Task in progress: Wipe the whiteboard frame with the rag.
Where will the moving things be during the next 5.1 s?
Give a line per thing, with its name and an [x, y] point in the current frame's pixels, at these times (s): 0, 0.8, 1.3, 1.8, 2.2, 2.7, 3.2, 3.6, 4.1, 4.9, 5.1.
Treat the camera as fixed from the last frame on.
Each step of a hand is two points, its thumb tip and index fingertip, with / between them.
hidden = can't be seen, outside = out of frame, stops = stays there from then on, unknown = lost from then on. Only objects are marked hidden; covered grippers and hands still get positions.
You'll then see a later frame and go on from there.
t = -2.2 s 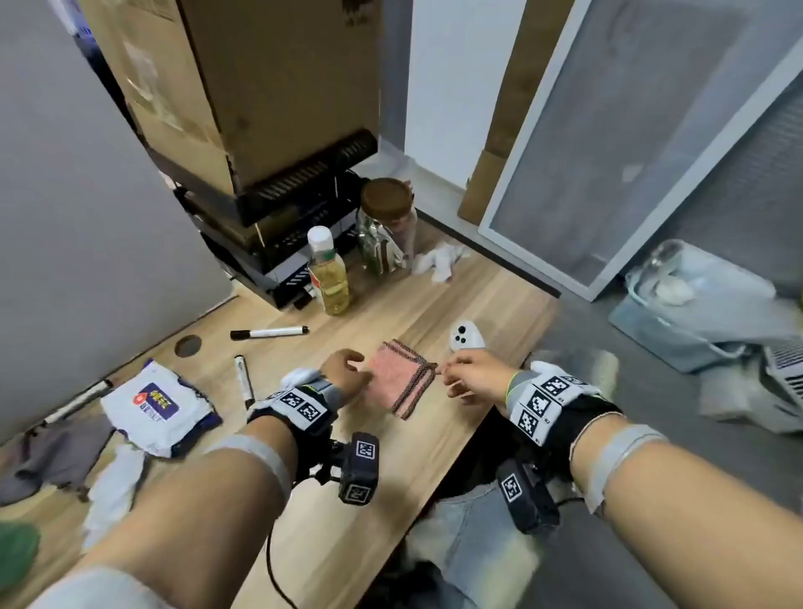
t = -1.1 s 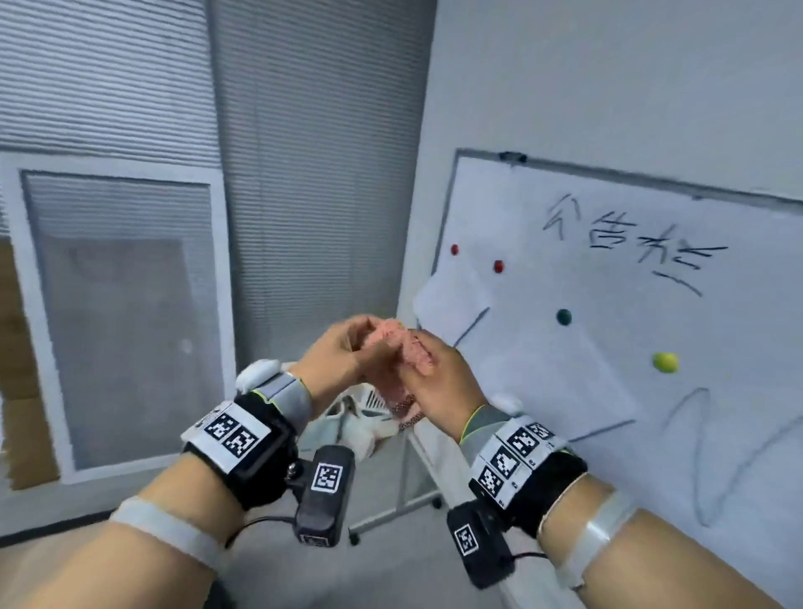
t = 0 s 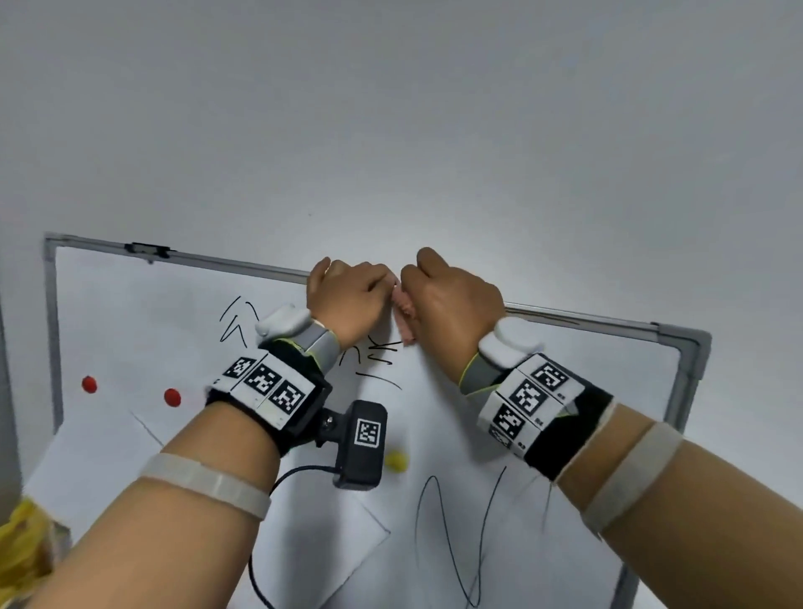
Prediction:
pink rag with dark stripes: [404, 314] [441, 315] [430, 309] [472, 340] [472, 349] [530, 353] [578, 367] [587, 439] [667, 442] [685, 528] [692, 454]
left hand: [380, 273]/[385, 303] [376, 272]/[394, 291] [376, 275]/[393, 296] [377, 276]/[389, 294] [459, 278]/[477, 295] [477, 288]/[497, 305] [499, 286]/[497, 310] [530, 323]/[537, 304] [640, 340]/[667, 313] [639, 343]/[661, 320] [640, 343]/[660, 321]
right hand: [415, 316]/[419, 309] [456, 313]/[464, 302] [442, 305]/[440, 308] [488, 361]/[476, 312] [479, 356]/[478, 317] [542, 380]/[539, 328] [592, 377]/[586, 325] [608, 460]/[592, 407] [699, 474]/[685, 423] [723, 521]/[682, 513] [748, 458]/[696, 436]

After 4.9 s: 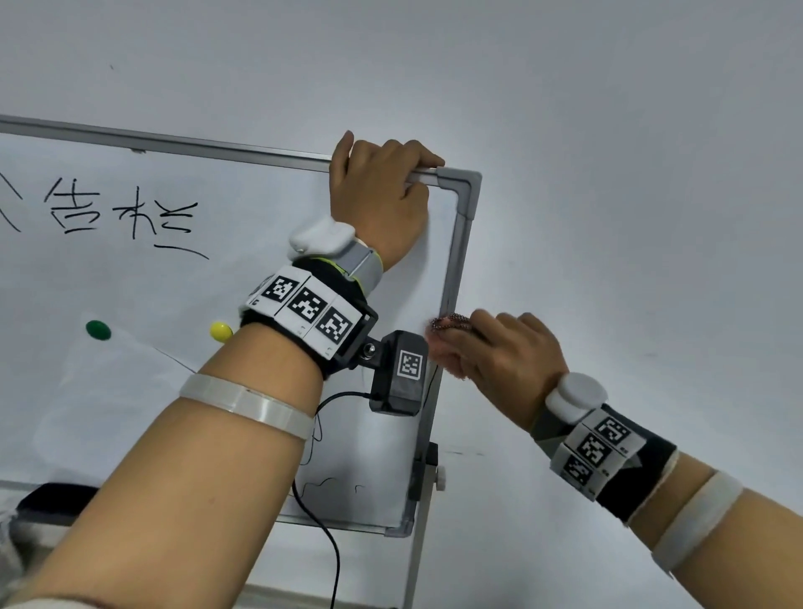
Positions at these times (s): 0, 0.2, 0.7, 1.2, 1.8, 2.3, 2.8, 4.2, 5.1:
pink rag with dark stripes: [445, 344] [453, 284] [443, 335] [438, 367] [430, 385] [418, 386] [449, 366] [447, 410] [437, 462]
left hand: [405, 183]/[437, 163] [405, 182]/[434, 163] [405, 184]/[434, 166] [403, 193]/[435, 164] [426, 385]/[421, 353] [399, 375]/[401, 355] [442, 330]/[434, 326] [429, 365]/[416, 380] [423, 420]/[400, 426]
right hand: [463, 331]/[448, 334] [477, 276]/[461, 270] [459, 339]/[440, 321] [451, 370]/[431, 364] [419, 393]/[430, 368] [437, 357]/[439, 337] [452, 364]/[435, 336] [464, 338]/[434, 353] [466, 346]/[433, 346]

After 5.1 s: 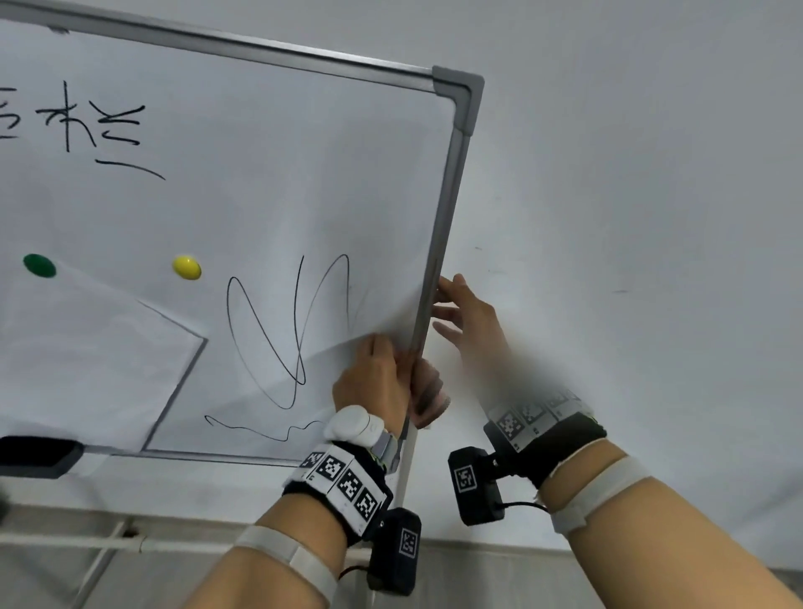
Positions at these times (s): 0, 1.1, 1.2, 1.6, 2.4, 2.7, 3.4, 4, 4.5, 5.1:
pink rag with dark stripes: [427, 392] [441, 349] [439, 352] [441, 327] [434, 361] [442, 311] [449, 326] [452, 316] [412, 405] outside
left hand: [413, 353]/[389, 361] [427, 299]/[404, 312] [425, 305]/[402, 318] [427, 275]/[406, 287] [423, 317]/[403, 329] [434, 250]/[413, 261] [438, 258]/[415, 272] [439, 250]/[418, 264] [397, 376]/[387, 383] outside
right hand: [458, 276]/[424, 279] [462, 306]/[418, 321] [458, 306]/[420, 311] [461, 304]/[421, 318] [467, 295]/[421, 308] [460, 304]/[420, 320] [468, 302]/[428, 313] [469, 298]/[427, 316] [454, 334]/[441, 334] outside/[234, 588]

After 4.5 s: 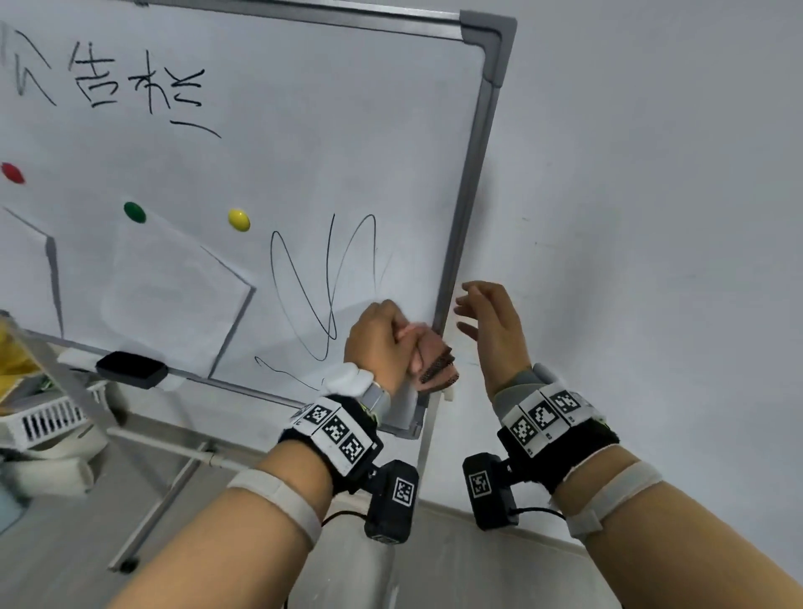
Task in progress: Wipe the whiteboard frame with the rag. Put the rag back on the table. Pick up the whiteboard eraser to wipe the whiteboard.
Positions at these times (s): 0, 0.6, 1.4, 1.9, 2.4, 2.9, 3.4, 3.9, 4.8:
pink rag with dark stripes: [430, 358] [260, 505] hidden hidden hidden hidden hidden hidden hidden
black whiteboard eraser: [132, 369] [132, 369] [132, 369] [132, 369] [132, 369] [132, 369] [146, 369] [214, 381] [362, 285]
left hand: [417, 328]/[406, 332] [229, 493]/[225, 479] unknown
right hand: [474, 291]/[462, 292] [265, 506]/[251, 470] unknown

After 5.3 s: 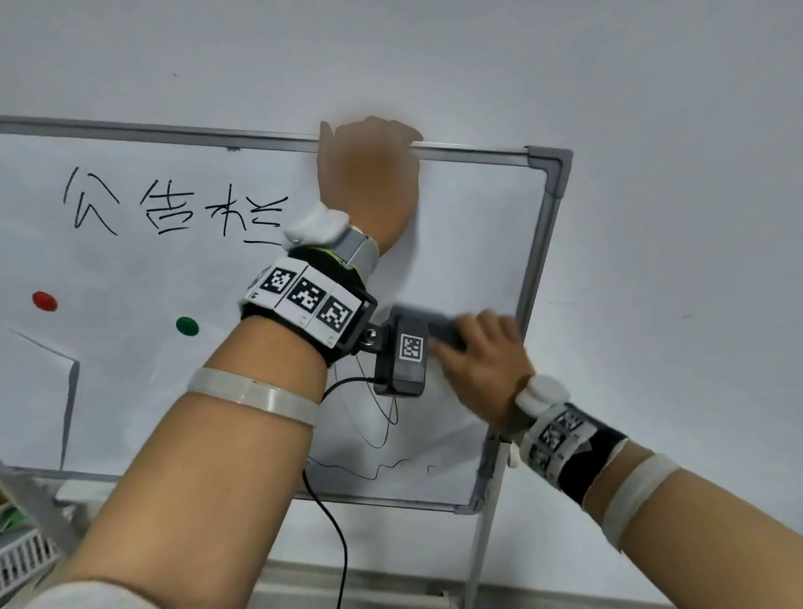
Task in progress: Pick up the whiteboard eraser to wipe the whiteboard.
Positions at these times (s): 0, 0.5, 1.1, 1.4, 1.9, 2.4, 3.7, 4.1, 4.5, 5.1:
black whiteboard eraser: [433, 326] [432, 306] [366, 412] [362, 383] [364, 329] [372, 385] [388, 442] [443, 386] [399, 415] [345, 393]
left hand: [395, 155]/[416, 142] [394, 167]/[413, 140] [384, 175]/[405, 138] [329, 176]/[353, 135] [305, 184]/[336, 135] [349, 358]/[322, 352] [412, 430]/[401, 442] [488, 388]/[453, 388] [437, 411]/[402, 410] [362, 390]/[340, 405]
right hand: [451, 350]/[417, 318] [450, 333]/[428, 301] [407, 404]/[367, 401] [390, 392]/[345, 380] [377, 353]/[341, 326] [407, 398]/[370, 371] [503, 389]/[503, 400] [504, 389]/[510, 406] [503, 374]/[501, 384] [503, 376]/[490, 384]

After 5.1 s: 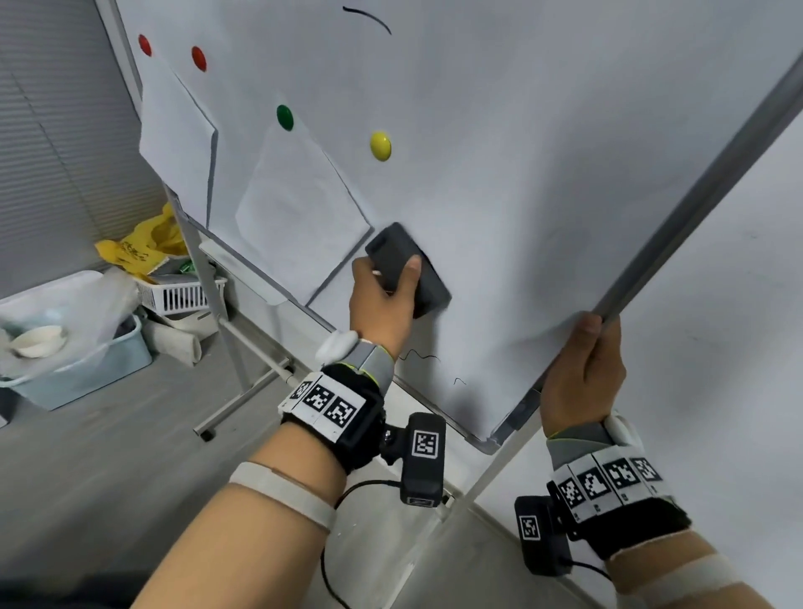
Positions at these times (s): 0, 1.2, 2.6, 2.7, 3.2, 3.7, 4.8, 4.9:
black whiteboard eraser: [409, 269] [368, 321] [405, 372] [409, 363] [395, 355] [433, 327] [431, 343] [424, 351]
left hand: [412, 262]/[387, 270] [376, 325]/[351, 307] [407, 362]/[397, 373] [412, 352]/[398, 364] [397, 344]/[392, 354] [451, 314]/[422, 324] [447, 345]/[417, 334] [438, 351]/[408, 342]
right hand: [597, 325]/[574, 328] [590, 326]/[565, 330] [582, 325]/[556, 326] [578, 323]/[555, 324] [581, 318]/[557, 323] [593, 308]/[569, 315] [578, 320]/[570, 346] [571, 324]/[567, 353]

